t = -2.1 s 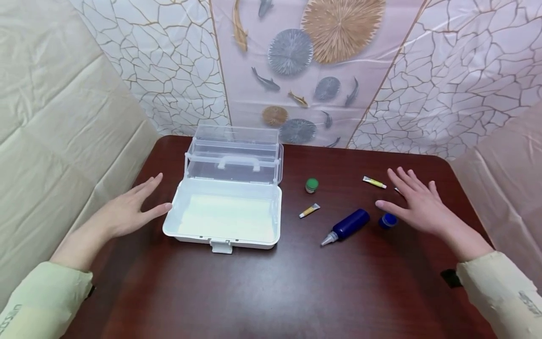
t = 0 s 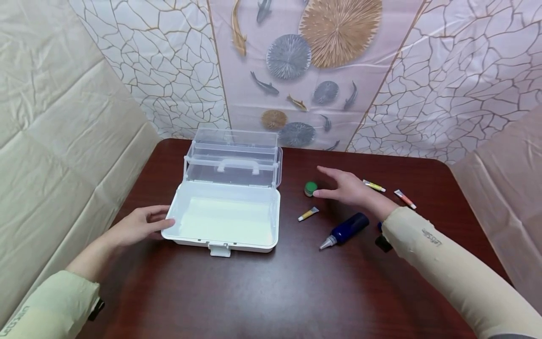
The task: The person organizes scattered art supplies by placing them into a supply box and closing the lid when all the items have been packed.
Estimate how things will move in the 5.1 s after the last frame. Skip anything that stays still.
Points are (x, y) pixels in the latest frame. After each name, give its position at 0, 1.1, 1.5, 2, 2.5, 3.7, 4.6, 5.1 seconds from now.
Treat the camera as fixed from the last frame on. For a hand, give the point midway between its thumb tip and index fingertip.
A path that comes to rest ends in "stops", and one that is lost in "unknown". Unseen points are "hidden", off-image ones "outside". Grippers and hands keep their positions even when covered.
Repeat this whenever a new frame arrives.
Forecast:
green-lidded paint pot: (311, 188) (311, 188) (309, 188) (310, 188) (310, 187) (314, 173) (280, 147) (261, 143)
left hand: (183, 215) (178, 218) (176, 222) stops
right hand: (321, 179) (316, 185) (314, 186) (312, 186) (313, 186) (319, 172) (285, 146) (264, 143)

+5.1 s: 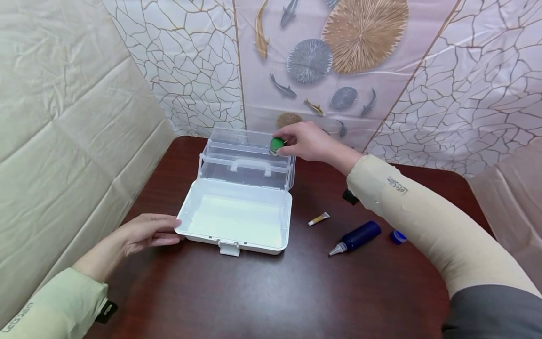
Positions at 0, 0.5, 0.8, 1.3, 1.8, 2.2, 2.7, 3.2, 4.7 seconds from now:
green-lidded paint pot: (277, 145) (261, 147) (259, 149) (252, 151) (241, 150) (235, 150) stops
right hand: (280, 145) (266, 147) (263, 151) (256, 153) (245, 152) (238, 152) (238, 155) (239, 153) (317, 186)

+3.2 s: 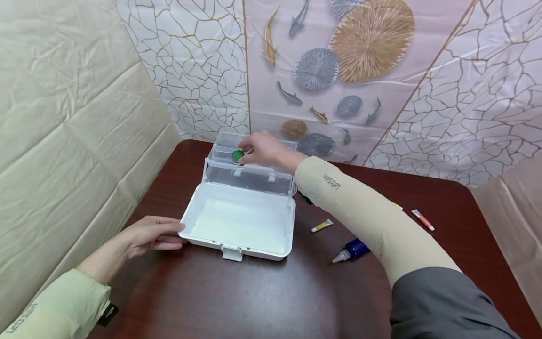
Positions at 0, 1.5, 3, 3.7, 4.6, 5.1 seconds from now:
ochre yellow paint tube: (322, 226) (322, 226) (319, 226) (317, 224) (319, 213) (306, 199)
right hand: (245, 158) (322, 192) (324, 225) (322, 224) (324, 214) (313, 200)

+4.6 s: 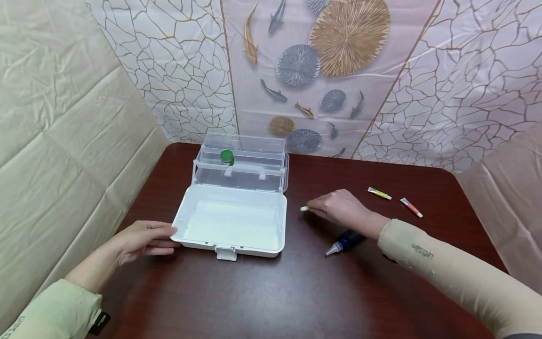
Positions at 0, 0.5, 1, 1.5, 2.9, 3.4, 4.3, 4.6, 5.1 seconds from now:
ochre yellow paint tube: (308, 208) (294, 194) (266, 190) (238, 190) (213, 189) (210, 188) (215, 187) stops
right hand: (314, 208) (302, 195) (275, 186) (248, 185) (225, 189) (223, 188) (249, 189) (278, 189) (315, 201)

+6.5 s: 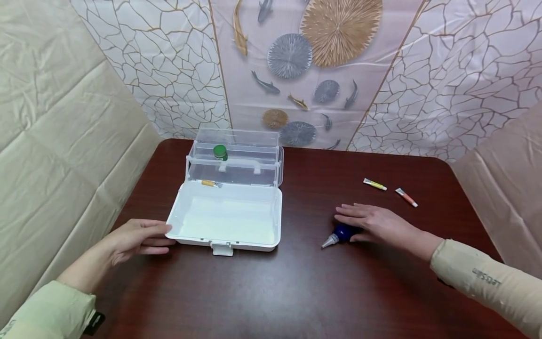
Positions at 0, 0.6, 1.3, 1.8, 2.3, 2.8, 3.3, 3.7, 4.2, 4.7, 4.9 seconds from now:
dark blue squeeze bottle: (345, 232) (340, 227) (335, 222) (330, 218) (328, 211) (309, 206) (280, 204) (265, 206) (246, 213) (235, 224) (230, 226)
right hand: (346, 228) (342, 225) (337, 218) (334, 217) (332, 209) (313, 202) (287, 198) (272, 202) (254, 209) (243, 220) (238, 222)

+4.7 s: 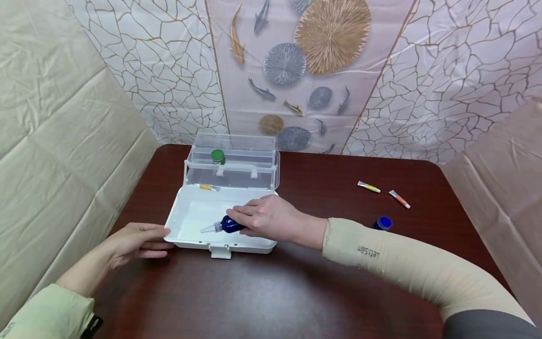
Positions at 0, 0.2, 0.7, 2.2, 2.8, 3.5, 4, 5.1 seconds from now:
dark blue squeeze bottle: (234, 223) (228, 225) (219, 226) (214, 229) (221, 229) stops
right hand: (240, 222) (236, 223) (228, 225) (226, 232) (224, 229) (276, 192) (329, 177) (371, 180)

